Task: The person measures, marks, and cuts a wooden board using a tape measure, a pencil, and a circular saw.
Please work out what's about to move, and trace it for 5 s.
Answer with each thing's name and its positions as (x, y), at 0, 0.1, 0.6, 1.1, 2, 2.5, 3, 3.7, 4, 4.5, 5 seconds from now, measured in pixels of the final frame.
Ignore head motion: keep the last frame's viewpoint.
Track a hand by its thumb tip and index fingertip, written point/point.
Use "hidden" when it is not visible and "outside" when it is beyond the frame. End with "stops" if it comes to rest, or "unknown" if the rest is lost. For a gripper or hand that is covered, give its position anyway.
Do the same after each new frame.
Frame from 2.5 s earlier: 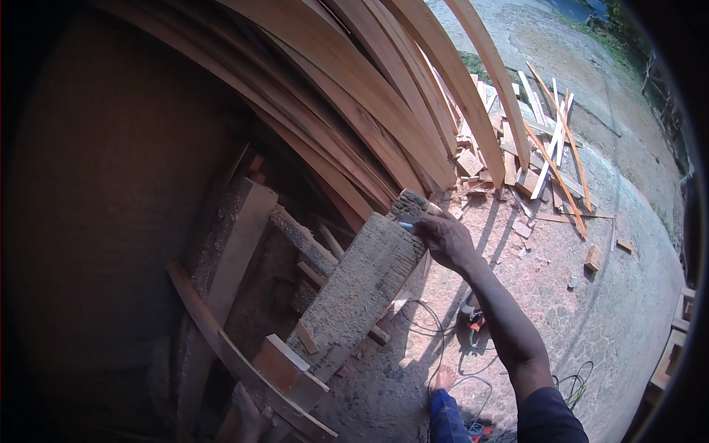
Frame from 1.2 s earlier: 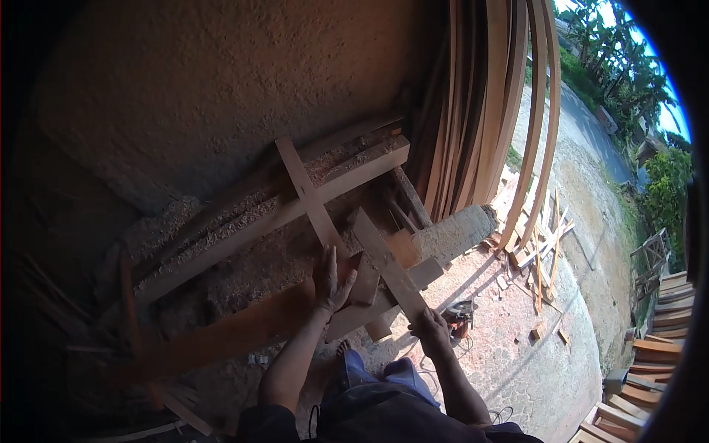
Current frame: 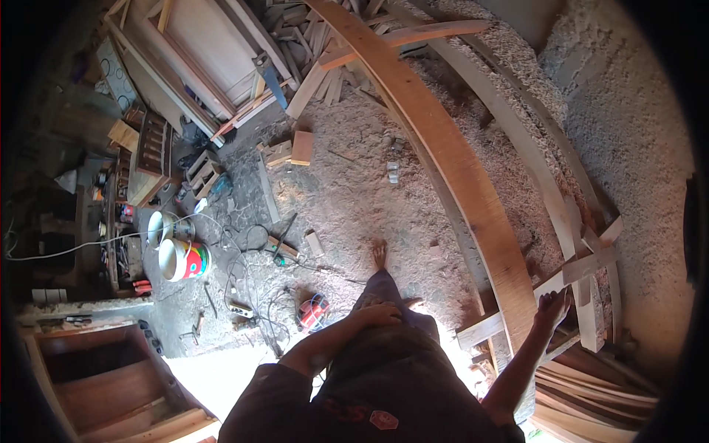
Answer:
green carpenter's pencil: hidden hidden hidden hidden (287, 233) hidden hidden (269, 204) (238, 170) (233, 70) hidden
green and black tape measure: (281, 260) (281, 260) (281, 260) (281, 260) (281, 260) (284, 266) (318, 291) (255, 228) (231, 193) (201, 141) (185, 73)
left hand: (400, 324)/(400, 316) (401, 318)/(403, 312) (376, 270)/(379, 265) (323, 298)/(326, 304) (301, 272)/(303, 275) (294, 263)/(286, 269) (328, 291)/(322, 298) (262, 225)/(266, 225) (246, 182)/(248, 173) (209, 137)/(213, 140) (192, 66)/(194, 69)
right hand: (566, 291)/(564, 289) (537, 300)/(541, 293) (434, 284)/(433, 286) (403, 220)/(406, 223) (291, 229)/(292, 228) (286, 235)/(285, 235) (296, 234)/(296, 233) (273, 204)/(281, 205) (238, 172)/(245, 174) (232, 77)/(234, 79) (261, 105)/(269, 107)

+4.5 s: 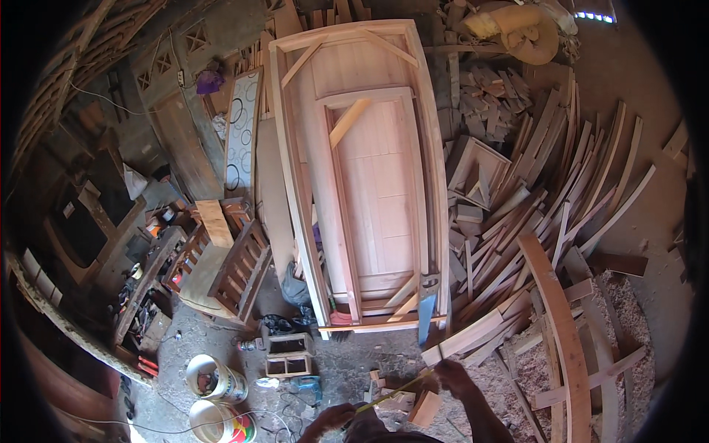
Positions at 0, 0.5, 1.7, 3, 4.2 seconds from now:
green carpenter's pencil: (441, 354) hidden (423, 386) hidden hidden
green and black tape measure: (347, 419) (337, 249) (320, 190) (350, 269) outside
left hand: (357, 413)/(357, 412) (351, 244)/(349, 248) (327, 189)/(327, 191) (363, 267)/(360, 270) outside
right hand: (436, 369)/(437, 373) (423, 378)/(429, 380) (414, 381)/(416, 387) (414, 392)/(413, 396) unknown

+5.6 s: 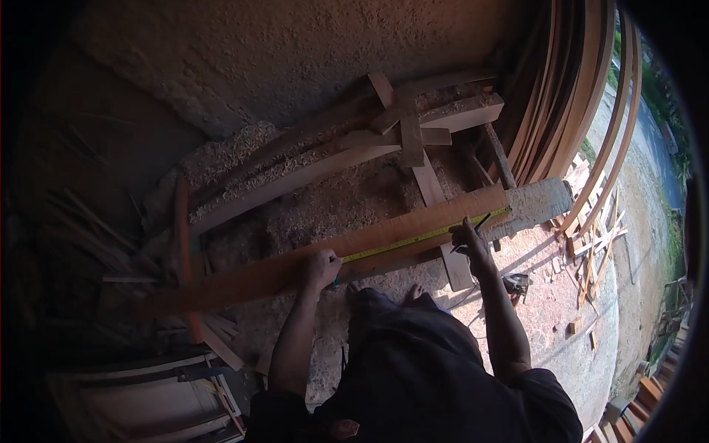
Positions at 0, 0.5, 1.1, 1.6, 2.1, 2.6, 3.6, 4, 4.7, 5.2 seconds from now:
homemade wooden square: (408, 127) (408, 127) (408, 127) (408, 127) (408, 127) (408, 127) (408, 127) (408, 127) (404, 127) (340, 238)
green carpenter's pencil: (481, 221) (414, 230) (400, 232) (379, 238) (379, 240) (378, 238) (389, 242) (426, 267) (432, 150) (390, 279)
green and black tape measure: (331, 272) (328, 283) (330, 284) (332, 284) (332, 284) (332, 285) (351, 291) (372, 284) (258, 285) (252, 282)
left hand: (341, 260)/(334, 262) (340, 266)/(330, 268) (340, 265)/(331, 266) (335, 267)/(333, 264) (334, 267)/(334, 263) (335, 267)/(334, 263) (367, 271)/(362, 271) (383, 259)/(373, 258) (268, 269)/(260, 262) (287, 259)/(278, 244)
right hand: (465, 217)/(450, 233) (389, 237)/(383, 241) (375, 242)/(373, 244) (358, 254)/(363, 251) (359, 254)/(362, 252) (359, 254)/(362, 252) (368, 238)/(364, 251) (411, 259)/(405, 272) (419, 150)/(418, 158) (377, 287)/(373, 289)

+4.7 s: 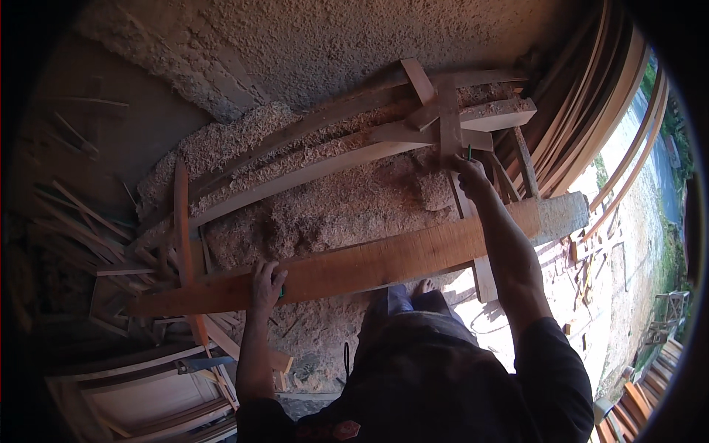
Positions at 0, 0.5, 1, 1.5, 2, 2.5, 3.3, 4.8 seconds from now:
homemade wooden square: (446, 127) (381, 250) (368, 283) (372, 276) (373, 275) (373, 278) (373, 282) (417, 279)
green carpenter's pencil: (470, 154) (425, 290) (398, 318) (402, 313) (401, 312) (429, 301) (386, 246) (447, 318)
left hand: (286, 272)/(277, 263) (313, 266)/(300, 246) (359, 291)/(338, 244) (358, 285)/(346, 241) (359, 284)/(347, 240) (360, 284)/(348, 241) (363, 284)/(350, 243) (341, 296)/(335, 244)
right hand: (456, 152)/(454, 160) (412, 299)/(406, 300) (386, 327)/(379, 326) (391, 320)/(385, 319) (392, 320)/(386, 317) (418, 301)/(418, 301) (387, 252)/(389, 250) (442, 313)/(437, 318)

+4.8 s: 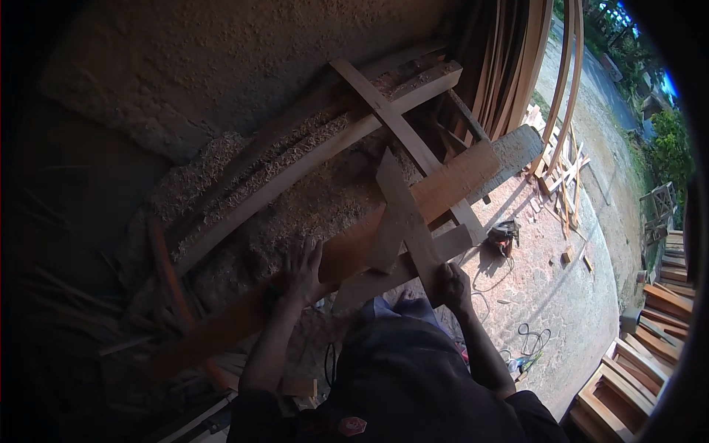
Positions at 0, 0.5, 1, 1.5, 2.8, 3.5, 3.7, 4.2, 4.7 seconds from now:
long reddish wooden board: (338, 259) (358, 246) (381, 229) (401, 222) (409, 207) (383, 241) stops
homemade wooden square: (407, 241) (486, 227) (502, 223) (514, 229) (438, 210) stops
green carpenter's pencil: (449, 271) hidden hidden hidden hidden (461, 235) (464, 236) (461, 236) (480, 228)
left hand: (342, 287)/(320, 239) (329, 289)/(332, 242) (362, 266)/(368, 219) (413, 240)/(419, 191) (364, 245)/(354, 228) (425, 225)/(401, 193) stops
right hand: (442, 267)/(440, 276) (502, 262)/(491, 264) (521, 256)/(511, 258) (533, 258)/(521, 262) (468, 234)/(460, 228) (462, 232)/(454, 229) (463, 231)/(455, 227) (463, 232)/(455, 230) (482, 223)/(476, 229)

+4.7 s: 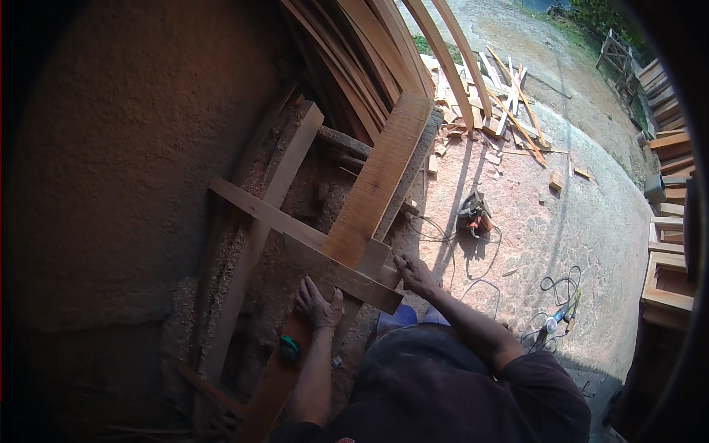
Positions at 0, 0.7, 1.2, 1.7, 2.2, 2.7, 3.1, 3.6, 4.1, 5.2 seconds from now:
homemade wooden square: (343, 277) (345, 277) (354, 275) (359, 281) (328, 249) (353, 279) (343, 286) (307, 287) hidden (349, 278)
green carpenter's pencil: (400, 261) (366, 236) (273, 275) (245, 213) (224, 292) (228, 258) hidden hidden hidden hidden
circular saw: (474, 215) (474, 215) (474, 215) (474, 215) (474, 215) (474, 215) (474, 215) (474, 215) (477, 211) (463, 267)
left hand: (340, 291)/(306, 278) (345, 289)/(309, 277) (351, 287)/(316, 274) (357, 286)/(323, 272) (357, 288)/(329, 278) (355, 287)/(321, 273) (345, 297)/(307, 286) (327, 293)/(293, 284) (332, 283)/(294, 276) (342, 291)/(308, 276)
right hand: (396, 259)/(398, 263) (376, 246)/(367, 236) (288, 277)/(279, 275) (253, 221)/(255, 213) (230, 288)/(231, 286) (240, 250)/(225, 241) (434, 202)/(433, 194) (459, 249)/(460, 248) (471, 233)/(471, 233) (477, 300)/(479, 281)

